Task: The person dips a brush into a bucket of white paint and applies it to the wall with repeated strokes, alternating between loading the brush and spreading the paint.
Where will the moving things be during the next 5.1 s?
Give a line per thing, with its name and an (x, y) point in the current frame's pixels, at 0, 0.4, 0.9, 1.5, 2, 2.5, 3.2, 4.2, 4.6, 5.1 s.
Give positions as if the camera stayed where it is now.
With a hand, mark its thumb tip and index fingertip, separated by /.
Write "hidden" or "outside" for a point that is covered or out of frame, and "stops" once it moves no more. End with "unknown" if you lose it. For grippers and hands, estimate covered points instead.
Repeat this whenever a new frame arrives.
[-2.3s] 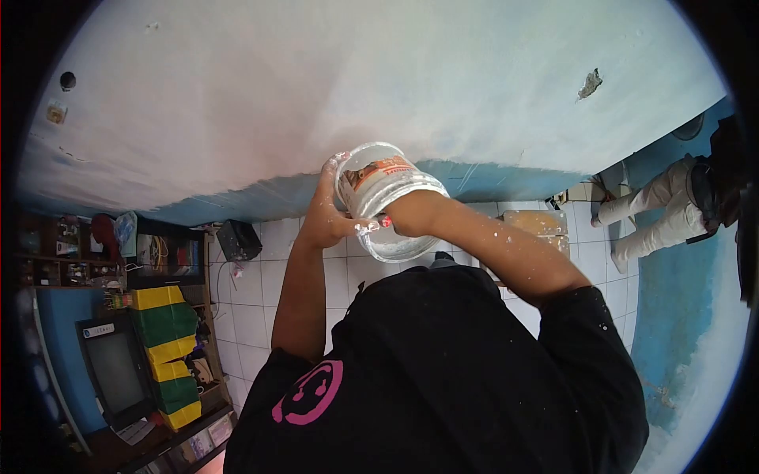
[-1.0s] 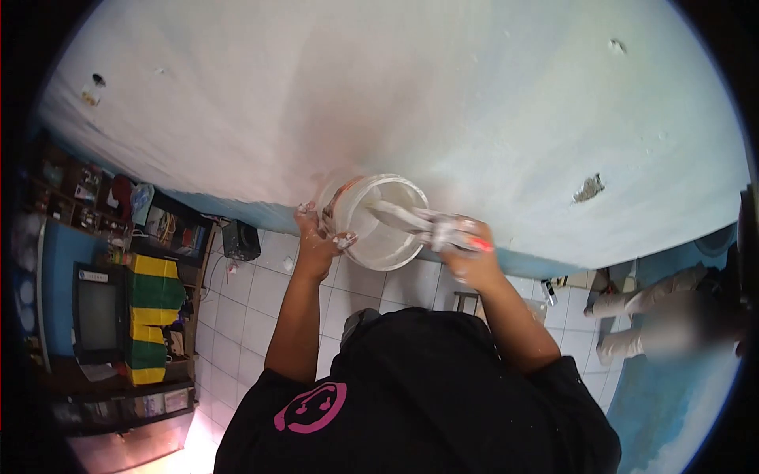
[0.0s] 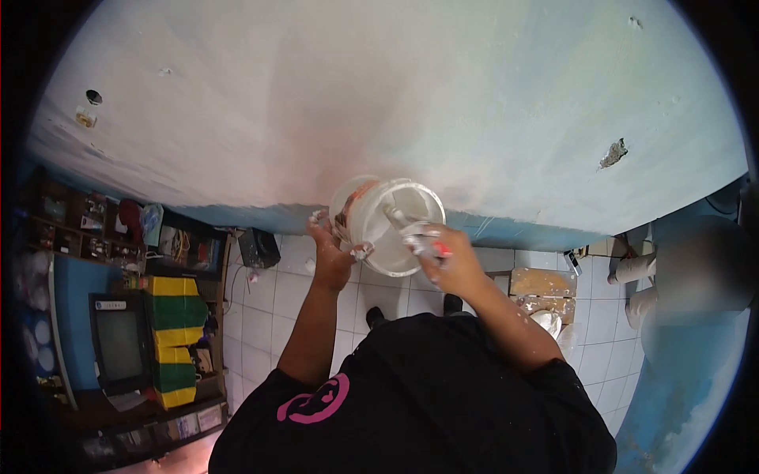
white plastic paint bucket: (389, 225) (312, 236) (259, 234) (284, 234) (383, 237) (458, 249) (456, 251) (463, 260) (448, 265) (411, 270)
paintbrush with red-tipped handle: (415, 232) (311, 240) (259, 235) (329, 250) (672, 135) (613, 66) hidden (587, 140) (558, 153) (585, 113)
left hand: (364, 246)/(325, 211) (294, 260)/(262, 239) (245, 259)/(225, 232) (257, 257)/(246, 233) (335, 250)/(326, 218) (420, 263)/(395, 238) (424, 268)/(392, 247) (431, 277)/(402, 254) (418, 282)/(388, 260) (375, 287)/(363, 262)
right hand: (415, 250)/(411, 235) (311, 248)/(316, 236) (260, 243)/(264, 229) (349, 248)/(346, 237) (660, 152)/(673, 148) (635, 118)/(620, 87) unknown

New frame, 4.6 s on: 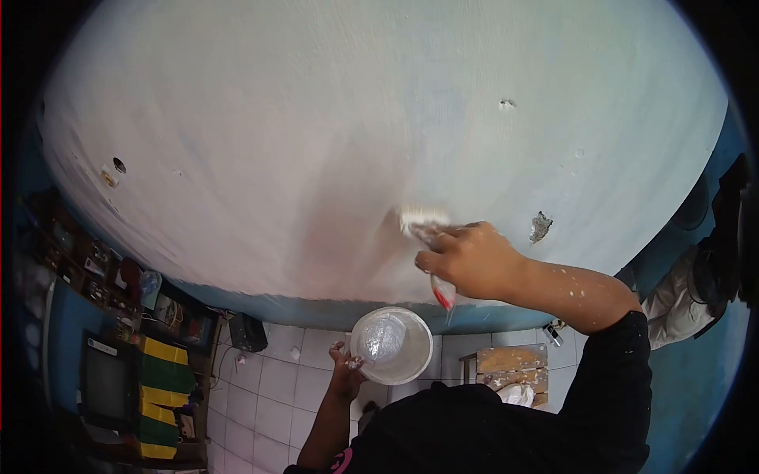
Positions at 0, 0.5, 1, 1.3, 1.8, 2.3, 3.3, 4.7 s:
white plastic paint bucket: (390, 345) (361, 350) (364, 347) (365, 337) (389, 326) (409, 318) (377, 408) (360, 428)
paintbrush with red-tipped handle: (433, 245) (449, 209) (409, 249) (437, 236) (484, 266) (516, 237) (372, 431) (331, 451)
left hand: (361, 357)/(342, 341) (328, 361)/(323, 343) (330, 355)/(326, 337) (334, 348)/(330, 332) (360, 336)/(352, 319) (381, 327)/(369, 310) (343, 414)/(335, 381) (300, 409)/(335, 397)
right hand: (436, 264)/(435, 253) (445, 241)/(443, 233) (416, 265)/(414, 259) (437, 266)/(433, 255) (488, 283)/(488, 281) (520, 275)/(525, 264) (380, 442)/(372, 430) (342, 461)/(324, 451)

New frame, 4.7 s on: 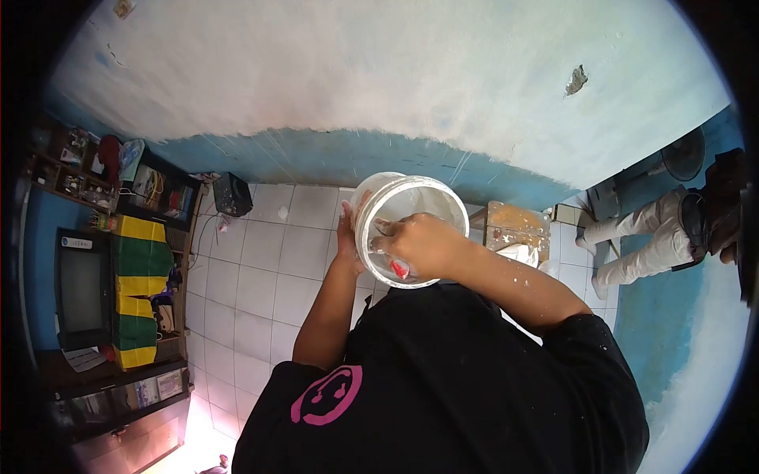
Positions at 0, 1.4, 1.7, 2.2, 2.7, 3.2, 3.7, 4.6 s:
white plastic paint bucket: (409, 229) (409, 186) (423, 167) (443, 140) (447, 109) (422, 115) (432, 93) (401, 92)
paintbrush with red-tipped handle: (389, 245) (429, 194) (423, 158) (470, 117) (478, 102) (495, 76) (480, 72) (561, 48)
left hand: (341, 202)/(378, 194) (336, 182)/(370, 157) unknown
right hand: (403, 260)/(380, 247) (442, 221)/(428, 193) (432, 182)/(418, 159) (476, 120)/(460, 109) (467, 100)/(463, 93) (501, 87)/(493, 74) (462, 67)/(455, 70) (563, 54)/(567, 51)

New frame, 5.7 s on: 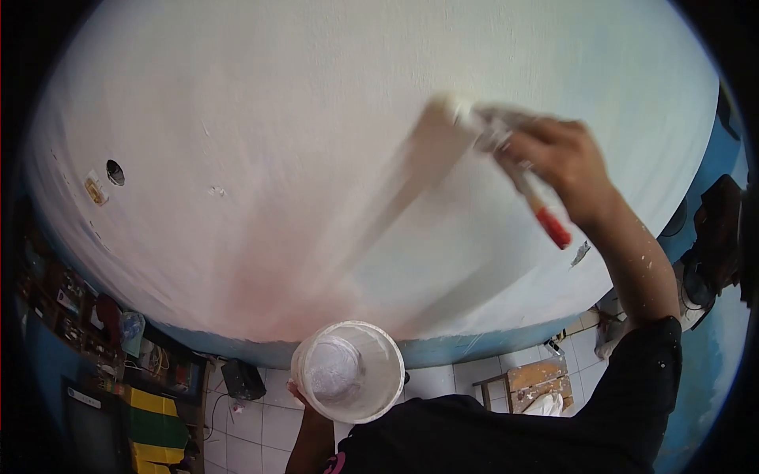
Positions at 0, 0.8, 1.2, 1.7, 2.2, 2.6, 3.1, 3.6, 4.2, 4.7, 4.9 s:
white plastic paint bucket: (347, 372) (391, 382) (352, 381) (318, 381) (289, 372) (325, 379) (384, 336) (390, 357) (379, 367) (328, 363) (310, 367)
paintbrush with red-tipped handle: (503, 154) (469, 258) (450, 190) (376, 211) (434, 90) (440, 20) (518, 44) outside (436, 131) (365, 186) (330, 163)
left hand: (285, 376)/(320, 341) (328, 390)/(361, 348) (292, 391)/(323, 355) (267, 382)/(292, 362) (255, 366)/(288, 346) (283, 361)/(324, 340) (336, 357)/(378, 321) (349, 390)/(381, 340) (333, 413)/(362, 356) (279, 396)/(310, 353) (256, 395)/(286, 357)
right hand: (508, 161)/(491, 144) (477, 275)/(466, 269) (455, 216)/(442, 206) (390, 235)/(373, 231) (448, 129)/(437, 117) (446, 36)/(426, 32) (507, 62)/(499, 37) (507, 21)/outside (448, 157)/(421, 145) (384, 199)/(361, 192) (360, 170)/(329, 166)

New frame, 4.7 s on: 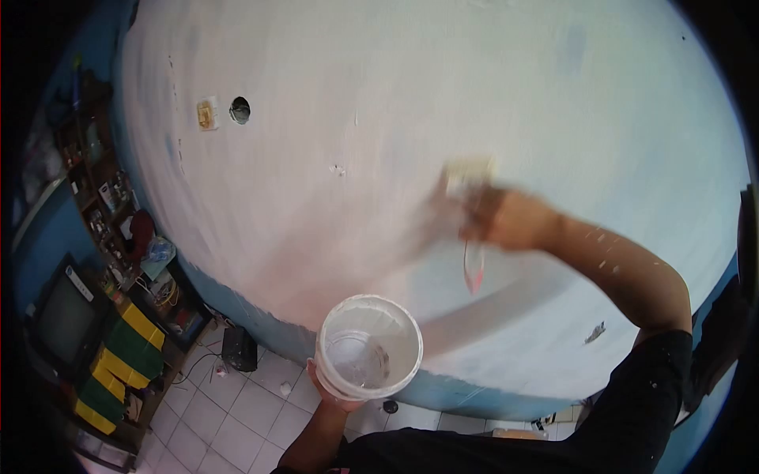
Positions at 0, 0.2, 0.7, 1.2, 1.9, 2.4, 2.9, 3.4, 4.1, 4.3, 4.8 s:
white plastic paint bucket: (368, 347) (350, 346) (332, 336) (348, 335) (428, 358) (422, 375) (425, 392) (348, 415) (320, 373) (309, 347) (263, 316)
paintbrush with red-tipped handle: (471, 213) (457, 188) (452, 238) (513, 226) (564, 236) (562, 331) (450, 403) (360, 403) (335, 379) (367, 343) (337, 282)
left hand: (311, 360)/(354, 335) (288, 352)/(329, 331) (274, 328)/(318, 316) (288, 332)/(328, 320) (366, 366)/(407, 342) (355, 400)/(380, 366) (364, 405)/(391, 375) (297, 423)/(321, 397) (268, 369)/(302, 356) (258, 348)/(292, 337) (217, 321)/(248, 307)
right hand: (479, 228)/(467, 216) (476, 201)/(455, 190) (458, 254)/(447, 244) (508, 240)/(506, 230) (562, 255)/(559, 249) (550, 334)/(550, 324) (454, 407)/(439, 402) (351, 419)/(343, 402) (331, 389)/(327, 377) (378, 345)/(382, 339) (332, 283)/(333, 287)

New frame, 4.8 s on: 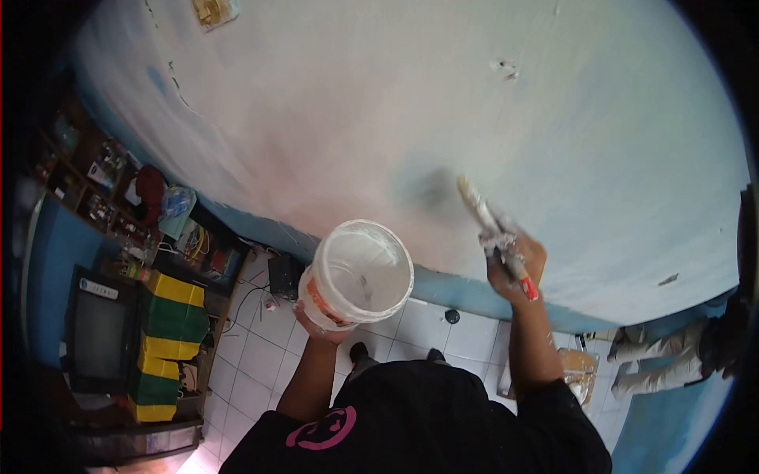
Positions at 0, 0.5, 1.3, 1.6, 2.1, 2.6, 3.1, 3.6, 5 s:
white plastic paint bucket: (357, 275) (308, 277) (293, 289) (303, 288) (341, 285) (463, 280) (489, 311) (530, 333) (547, 378)
paintbrush with red-tipped handle: (496, 235) (406, 251) (438, 187) (429, 231) (467, 280) (684, 266) (671, 258) (679, 266) (627, 297)
left hand: (296, 303)/(329, 264) (249, 288)/(286, 263) (237, 290)/(278, 267) (247, 289)/(291, 267) (318, 277)/(364, 274) (452, 274)/(496, 281) (462, 325)/(492, 303) (499, 366)/(519, 326) (529, 413)/(531, 371)
right hand: (488, 237)/(490, 242) (408, 266)/(402, 257) (425, 206)/(421, 207) (429, 252)/(423, 245) (464, 290)/(463, 288) (673, 261)/(674, 268) (636, 277)/(640, 272) (669, 275)/(672, 276) (625, 311)/(627, 300)

